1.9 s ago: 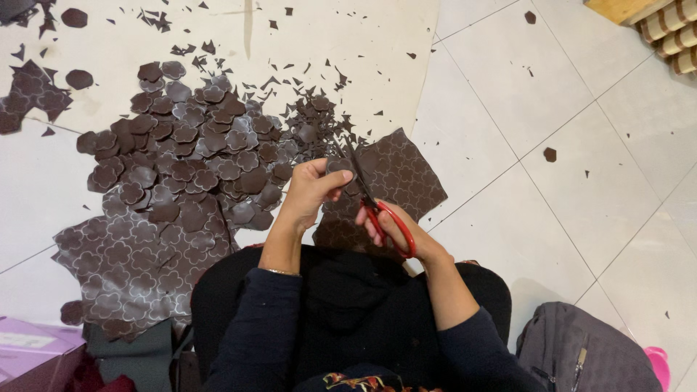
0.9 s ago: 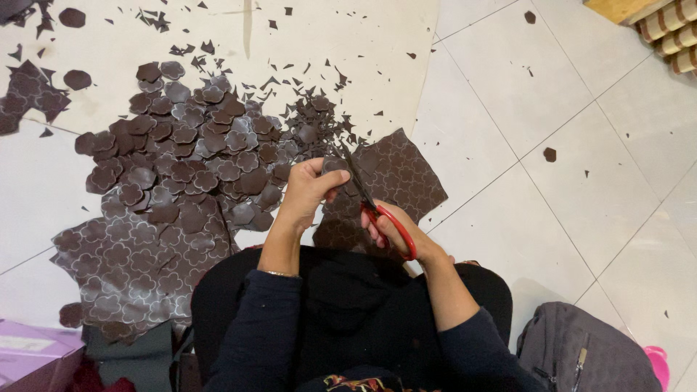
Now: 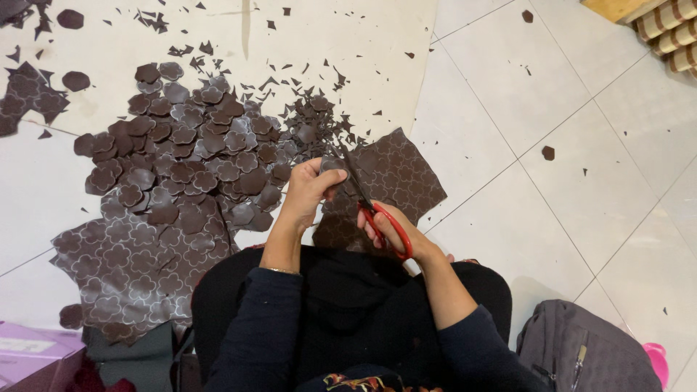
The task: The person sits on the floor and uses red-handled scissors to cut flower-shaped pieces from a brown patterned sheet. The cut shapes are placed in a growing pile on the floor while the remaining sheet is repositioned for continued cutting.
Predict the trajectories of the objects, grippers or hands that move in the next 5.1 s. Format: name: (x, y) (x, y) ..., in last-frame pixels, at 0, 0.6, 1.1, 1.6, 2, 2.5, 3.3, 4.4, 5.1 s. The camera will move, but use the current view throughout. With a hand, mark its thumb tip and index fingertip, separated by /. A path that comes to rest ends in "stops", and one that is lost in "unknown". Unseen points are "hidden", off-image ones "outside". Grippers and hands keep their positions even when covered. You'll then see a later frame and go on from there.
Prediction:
red-handled scissors: (369, 208) (368, 207) (367, 206) (368, 207) (367, 207) (376, 201) (367, 204) (360, 196) (361, 197)
left hand: (343, 173)/(340, 177) (342, 173)/(339, 175) (338, 171)/(335, 175) (338, 173)/(333, 177) (336, 174)/(331, 178) (336, 173)/(333, 175) (341, 173)/(339, 173) (336, 165)/(332, 162) (340, 166)/(335, 161)
right hand: (377, 213)/(363, 227) (372, 212)/(365, 225) (374, 210)/(356, 222) (382, 214)/(364, 230) (387, 214)/(374, 235) (383, 205)/(366, 220) (374, 208)/(366, 228) (357, 203)/(349, 208) (363, 204)/(353, 216)

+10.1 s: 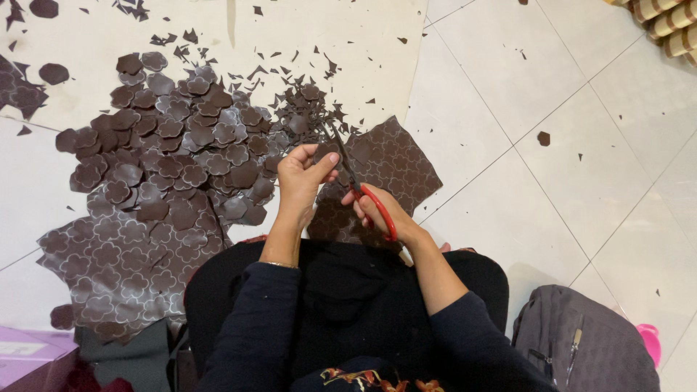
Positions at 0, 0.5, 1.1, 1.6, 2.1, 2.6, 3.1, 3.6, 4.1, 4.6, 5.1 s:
red-handled scissors: (359, 186) (359, 187) (362, 186) (361, 186) (363, 190) (365, 181) (354, 188) (353, 188) (352, 187) (353, 188) (385, 164)
small brown flower cutout: (327, 154) (328, 153) (320, 150) (321, 152) (322, 156) (318, 149) (316, 145) (320, 150) (318, 150) (319, 150) (310, 147)
left hand: (334, 155)/(330, 150) (335, 156)/(331, 150) (329, 153)/(325, 150) (328, 155)/(326, 156) (331, 160)/(327, 162) (327, 155)/(326, 151) (325, 154)/(321, 144) (330, 156)/(323, 144) (329, 156)/(322, 144) (329, 155)/(321, 144) (293, 143)/(309, 143)
right hand: (360, 193)/(347, 204) (371, 195)/(355, 211) (370, 196)/(366, 211) (363, 196)/(350, 201) (369, 201)/(359, 209) (371, 188)/(360, 204) (354, 202)/(345, 204) (355, 202)/(348, 208) (356, 199)/(352, 212) (353, 196)/(353, 212) (400, 163)/(367, 188)

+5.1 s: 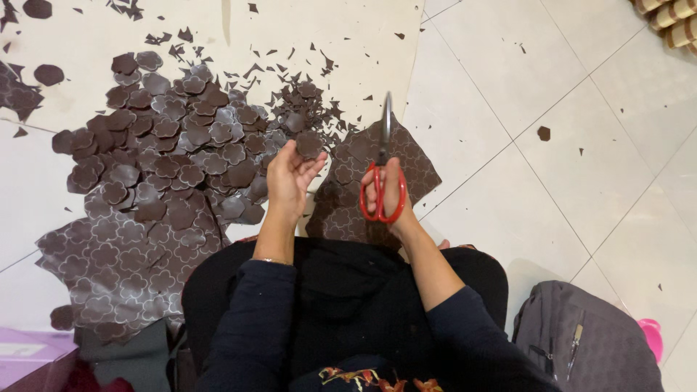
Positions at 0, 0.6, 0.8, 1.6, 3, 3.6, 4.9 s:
red-handled scissors: (383, 161) (427, 158) (422, 156) (426, 153) (403, 150) (398, 146) (356, 204)
small brown flower cutout: (308, 145) (263, 158) hidden hidden hidden hidden hidden
brown flower-patterned sheet: (343, 191) (343, 191) (354, 190) (326, 153) (323, 128) (337, 143) (286, 130)
left hand: (291, 141)/(307, 141) (262, 137)/(232, 112) (342, 191)/(337, 158) (297, 160)/(278, 141) (312, 164)/(296, 123) (327, 173)/(312, 138) (294, 146)/(279, 122)
right hand: (398, 160)/(366, 185) (453, 145)/(412, 162) (442, 144)/(406, 163) (441, 141)/(412, 160) (399, 145)/(385, 167) (381, 162)/(391, 165) (357, 212)/(354, 225)

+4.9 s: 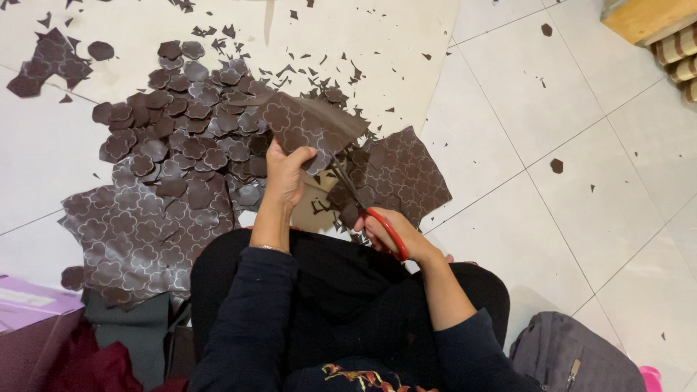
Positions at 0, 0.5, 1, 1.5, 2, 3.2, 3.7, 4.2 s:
red-handled scissors: (365, 210) (365, 208) (368, 205) (367, 200) (369, 201) (374, 198) (381, 200) (387, 205)
brown flower-patterned sheet: (311, 125) (317, 125) (318, 124) (328, 129) (334, 130) (334, 131) (340, 131) (345, 135)
left hand: (313, 146)/(302, 122) (320, 152)/(308, 122) (321, 150)/(309, 125) (340, 161)/(327, 134) (343, 166)/(332, 138) (340, 167)/(333, 140) (341, 172)/(335, 140) (339, 180)/(337, 147)
right hand: (365, 218)/(360, 230) (364, 219)/(361, 230) (370, 215)/(368, 230) (368, 209)/(354, 216) (380, 211)/(357, 218) (383, 210)/(370, 218) (391, 211)/(382, 222) (396, 215)/(392, 227)

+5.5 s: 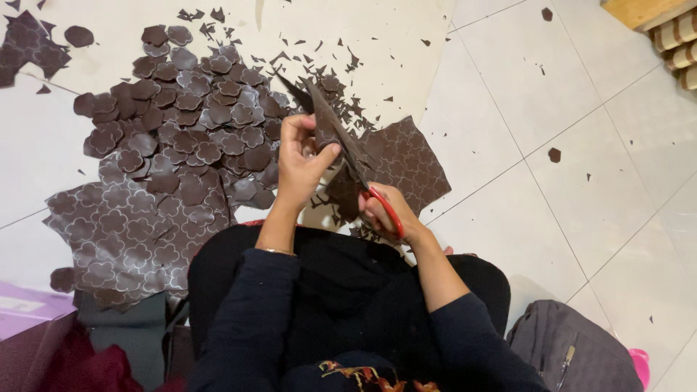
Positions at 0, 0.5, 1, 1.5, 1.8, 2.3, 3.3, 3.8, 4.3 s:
red-handled scissors: (368, 189) (365, 189) (372, 191) (370, 191) (373, 190) (382, 189) (399, 188) (392, 188) (366, 185)
brown flower-patterned sheet: (330, 128) (336, 125) (333, 126) (334, 125) (337, 126) (340, 132) (356, 139) (361, 148) (349, 145)
left hand: (338, 144)/(314, 118) (336, 149)/(326, 109) (338, 156)/(329, 111) (340, 156)/(328, 108) (340, 157)/(329, 109) (337, 164)/(332, 116) (345, 179)/(352, 132) (342, 163)/(344, 117) (326, 133)/(336, 122)
right hand: (368, 201)/(366, 210) (368, 200)/(360, 209) (379, 203)/(370, 211) (378, 201)/(363, 209) (379, 202)/(368, 208) (386, 200)/(385, 206) (407, 206)/(409, 205) (398, 202)/(399, 208) (366, 189)/(365, 205)

